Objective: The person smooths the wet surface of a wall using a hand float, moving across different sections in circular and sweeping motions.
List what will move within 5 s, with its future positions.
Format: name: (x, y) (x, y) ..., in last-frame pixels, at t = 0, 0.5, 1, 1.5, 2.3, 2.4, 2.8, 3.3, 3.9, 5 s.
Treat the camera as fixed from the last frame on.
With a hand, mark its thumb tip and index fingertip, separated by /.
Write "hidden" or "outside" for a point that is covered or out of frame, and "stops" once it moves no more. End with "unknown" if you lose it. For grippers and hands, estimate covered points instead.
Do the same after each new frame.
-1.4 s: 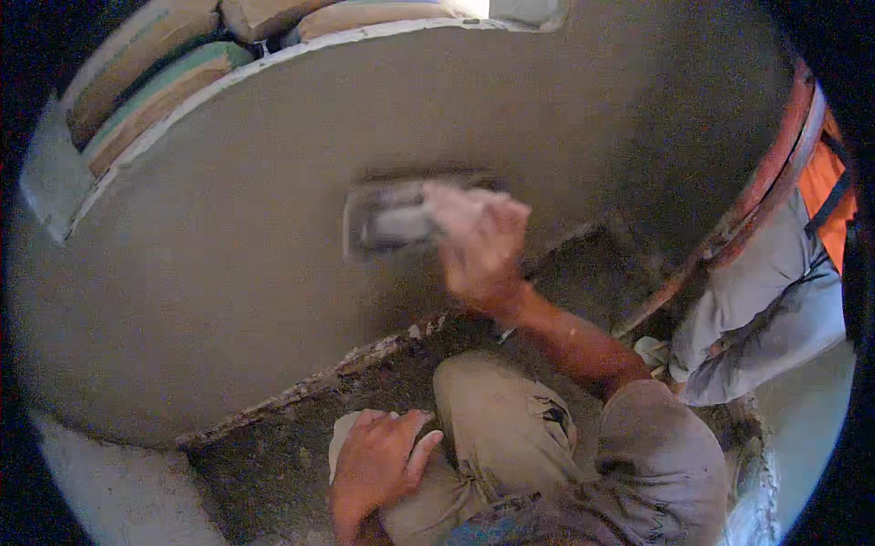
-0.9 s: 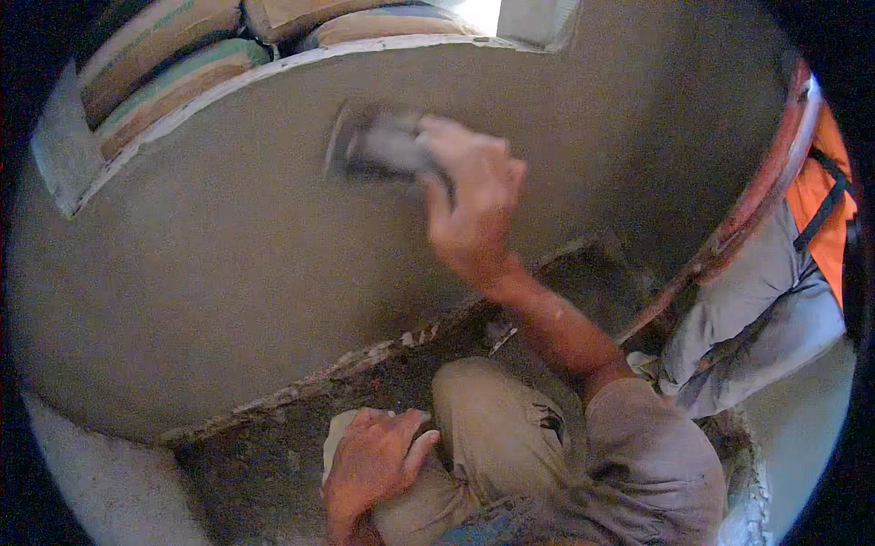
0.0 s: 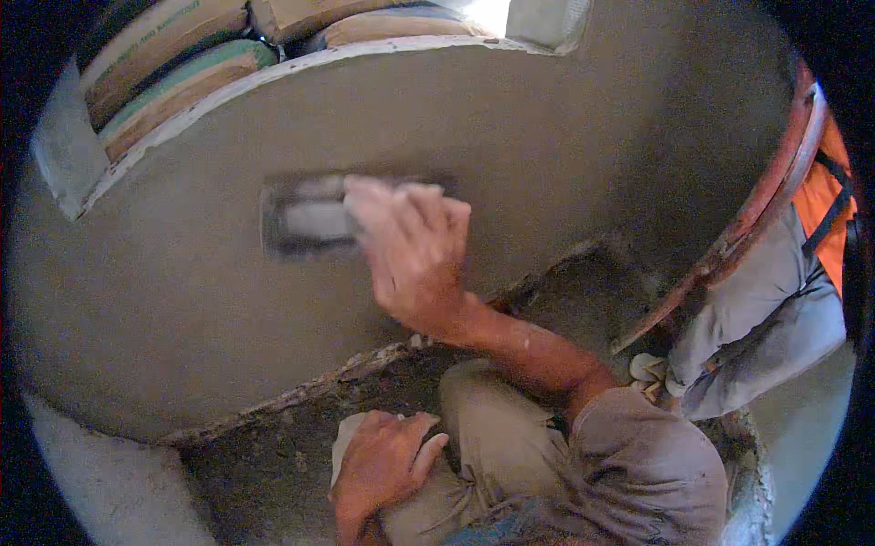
rectangular hand float: (350, 214) (420, 86) (364, 145) (239, 277) (212, 326) (208, 324) (196, 222) (180, 199) (152, 295) (307, 152)
right hand: (372, 235)/(360, 204) (446, 109)/(453, 72) (392, 162)/(394, 126) (264, 297)/(244, 270) (228, 345)/(201, 324) (236, 339)/(211, 316) (229, 238)/(208, 199) (202, 225)/(184, 185) (194, 310)/(167, 287) (356, 162)/(345, 120)

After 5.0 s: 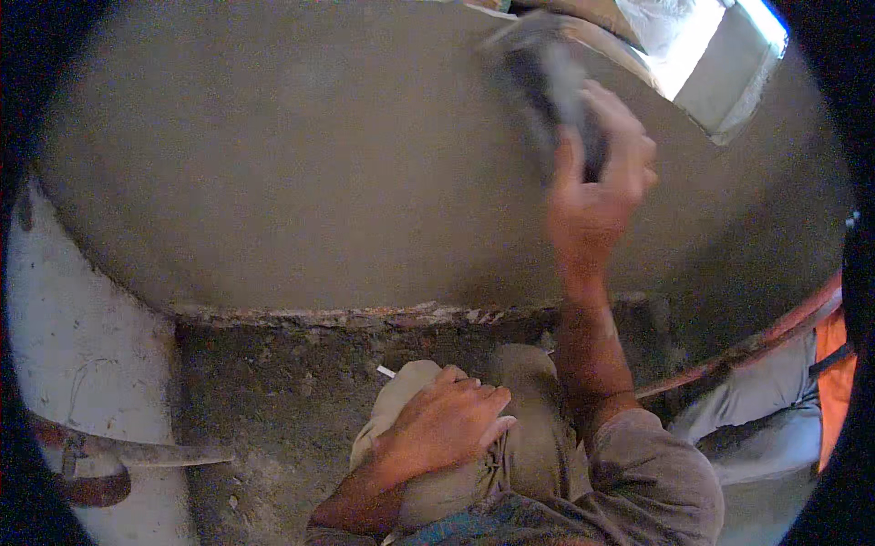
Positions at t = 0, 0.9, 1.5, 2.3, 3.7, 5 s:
rectangular hand float: (550, 98) (469, 199) (595, 138) (617, 157) (663, 153) (718, 178)
left hand: (511, 423)/(492, 407) (506, 429)/(492, 408) (504, 429)/(492, 407) (499, 427)/(494, 400) (494, 415)/(488, 390) (484, 408)/(481, 387)
right hand: (582, 131)/(603, 98) (479, 226)/(481, 198) (608, 175)/(625, 152) (624, 185)/(642, 167) (661, 178)/(684, 164) (719, 190)/(729, 186)

